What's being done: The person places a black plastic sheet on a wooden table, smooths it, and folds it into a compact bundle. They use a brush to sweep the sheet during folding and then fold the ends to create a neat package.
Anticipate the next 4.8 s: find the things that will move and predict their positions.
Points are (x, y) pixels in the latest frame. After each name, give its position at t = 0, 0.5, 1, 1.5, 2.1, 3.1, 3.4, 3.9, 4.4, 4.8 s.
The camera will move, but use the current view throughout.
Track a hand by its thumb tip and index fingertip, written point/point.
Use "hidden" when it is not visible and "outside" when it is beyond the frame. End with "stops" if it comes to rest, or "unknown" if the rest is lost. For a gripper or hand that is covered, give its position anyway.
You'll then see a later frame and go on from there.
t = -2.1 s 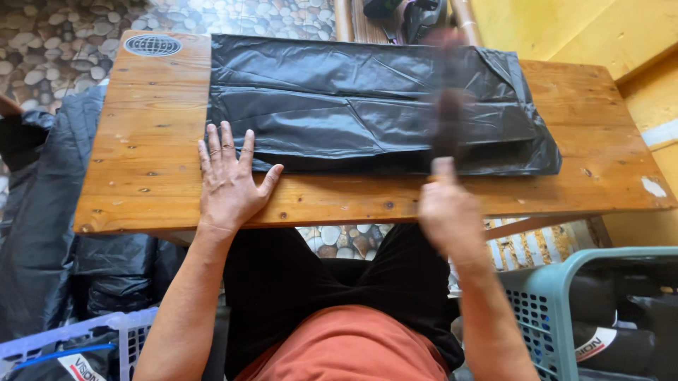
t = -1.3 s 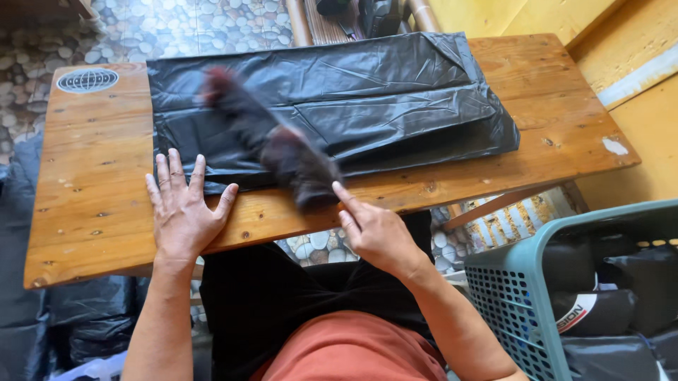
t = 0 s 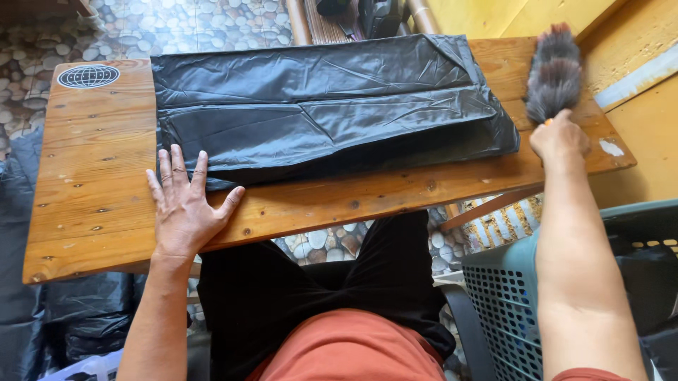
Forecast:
black plastic sheet: (331, 109) (331, 109) (330, 105) (332, 107) (344, 132) (337, 126) (323, 127) (329, 115) (333, 105) (330, 108)
feather duster with orange handle: (553, 87) (567, 84) (567, 84) (567, 84) (567, 84) (567, 84) (567, 84) (567, 84) (541, 98) (236, 132)
left hand: (241, 192)/(204, 151) (203, 197)/(213, 151) (202, 199)/(204, 151) (190, 185)/(201, 157) (162, 118)/(150, 112) (279, 142)/(255, 110) (239, 129)/(213, 102) (188, 111)/(169, 95) (167, 134)/(142, 117) (168, 138)/(152, 130)
right hand: (546, 125)/(569, 114) (506, 147)/(517, 85) (477, 137)/(449, 113) (496, 129)/(462, 110) (498, 93)/(503, 83) (372, 119)/(379, 92) (452, 99)/(469, 87) (474, 87)/(486, 77) (548, 128)/(546, 153) (383, 160)/(391, 147)

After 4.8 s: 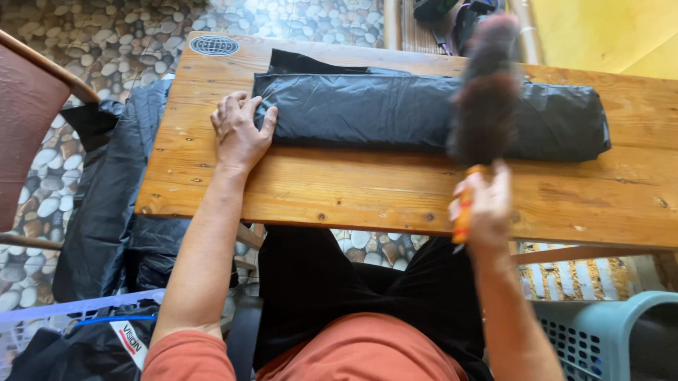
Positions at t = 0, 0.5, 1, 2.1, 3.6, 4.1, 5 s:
black plastic sheet: (424, 113) (428, 116) (420, 112) (422, 116) (425, 116) (419, 125) (414, 101)
feather duster with orange handle: (485, 114) (369, 164) (571, 141) (522, 136) outside outside outside
left hand: (274, 111)/(261, 101) (265, 106)/(264, 100) (271, 107)/(264, 99) (270, 108)/(263, 100) (293, 87)/(277, 92) (278, 85)/(277, 83) (240, 120)/(269, 107)
right hand: (476, 176)/(486, 164) (365, 235)/(364, 209) (504, 204)/(499, 196) (517, 195)/(508, 187) (577, 107)/(574, 113) (576, 125)/(572, 117) (642, 141)/(652, 124)

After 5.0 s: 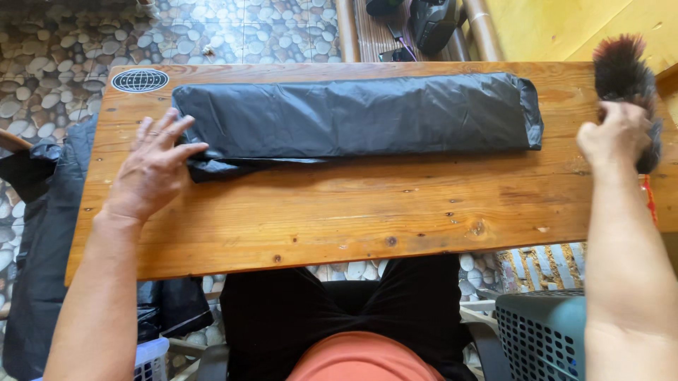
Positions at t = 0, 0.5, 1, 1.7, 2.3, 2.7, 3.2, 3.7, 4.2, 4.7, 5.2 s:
black plastic sheet: (360, 119) (358, 122) (364, 126) (354, 122) (357, 121) (360, 117) (353, 122) (350, 119) (359, 122) (360, 121) (370, 132)
feather duster with orange handle: (634, 108) (609, 119) (329, 194) (404, 171) (462, 162) (281, 222) (430, 149) (557, 136) (640, 132) stops
left hand: (172, 165)/(204, 147) (208, 165)/(192, 147) (208, 166)/(191, 154) (197, 158)/(190, 157) (198, 157)/(191, 157) (197, 156)/(191, 155) (199, 156)/(193, 157) (199, 159)/(194, 158) (195, 156)/(189, 160) (205, 114)/(181, 128) (202, 119)/(198, 110)
right hand: (592, 131)/(599, 112) (590, 168)/(593, 190) (377, 232)/(368, 205) (424, 215)/(417, 216) (460, 209)/(452, 207) (345, 256)/(335, 232) (423, 219)/(421, 202) (538, 164)/(536, 168) (622, 184)/(640, 165) (534, 111)/(569, 99) (525, 126)/(524, 113)

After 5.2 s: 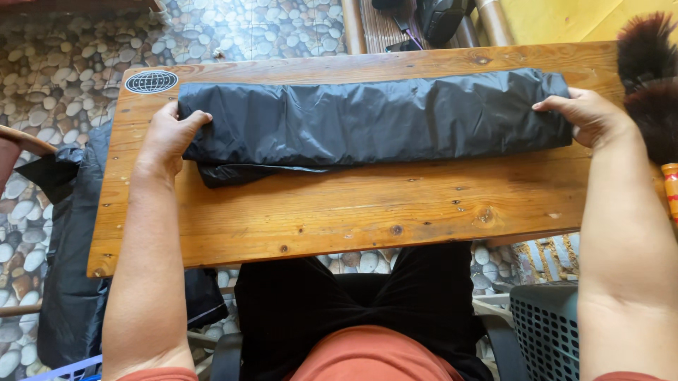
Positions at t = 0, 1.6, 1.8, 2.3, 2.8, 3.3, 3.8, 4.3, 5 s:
black plastic sheet: (373, 121) (374, 130) (376, 132) (375, 131) (375, 130) (367, 131) (367, 134) (371, 130) (365, 131)
feather duster with orange handle: (657, 114) (625, 103) (506, 96) (434, 146) (377, 156) (341, 187) (610, 103) (628, 114) (628, 114)
left hand: (209, 114)/(204, 106) (214, 168)/(200, 144) (217, 171)/(198, 144) (204, 160)/(201, 144) (205, 159)/(200, 143) (203, 161)/(199, 147) (202, 161)/(197, 146) (215, 148)/(198, 123) (262, 143)/(242, 114)
right hand: (533, 109)/(533, 95) (598, 147)/(606, 164) (495, 149)/(500, 154) (439, 206)/(442, 185) (424, 213)/(418, 192) (398, 236)/(396, 206) (606, 142)/(615, 136) (573, 100)/(598, 89) (492, 113)/(510, 95)

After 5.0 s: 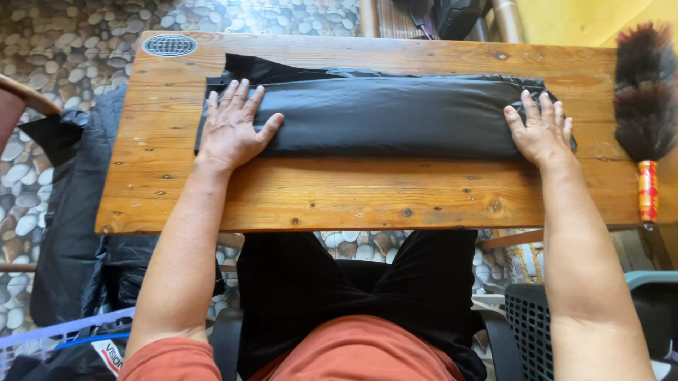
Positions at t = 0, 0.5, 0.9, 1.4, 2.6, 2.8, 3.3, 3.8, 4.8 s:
black plastic sheet: (381, 115) (384, 116) (395, 120) (390, 118) (407, 116) (413, 116) (426, 118) stops
left hand: (280, 117)/(261, 87) (254, 104)/(238, 83) (252, 107)/(236, 88) (226, 111)/(196, 114) (258, 129)/(234, 113) (265, 131)/(236, 107) (274, 147)/(266, 97) (291, 151)/(288, 110) (317, 132)/(308, 94)
right hand: (507, 109)/(525, 94) (504, 108)/(526, 89) (301, 118)/(307, 85) (251, 128)/(256, 102) (260, 118)/(263, 99) (264, 121)/(262, 100) (300, 85)/(291, 86) (303, 86)/(308, 69) (280, 89)/(291, 71)

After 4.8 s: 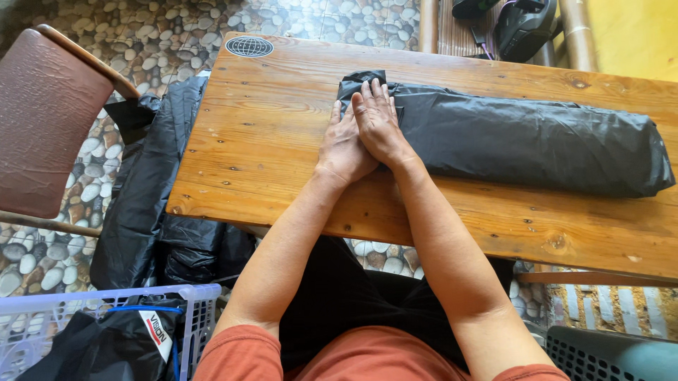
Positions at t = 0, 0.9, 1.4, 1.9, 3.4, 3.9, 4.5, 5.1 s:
black plastic sheet: (498, 140) (503, 140) (502, 140) (496, 141) (522, 143) (513, 142) (510, 144) (507, 141)
left hand: (382, 143)/(378, 105) (361, 120)/(340, 114) (389, 118)/(364, 110) (376, 132)/(354, 118) (404, 163)/(400, 107) (391, 157)/(413, 117) (419, 124)/(410, 99) (427, 120)/(415, 93)
right hand: (353, 98)/(363, 81) (364, 95)/(367, 75) (404, 80)/(382, 63) (394, 118)/(401, 96) (437, 91)/(437, 78) (433, 106)/(433, 87) (433, 114)/(439, 90) (432, 117)/(436, 94)

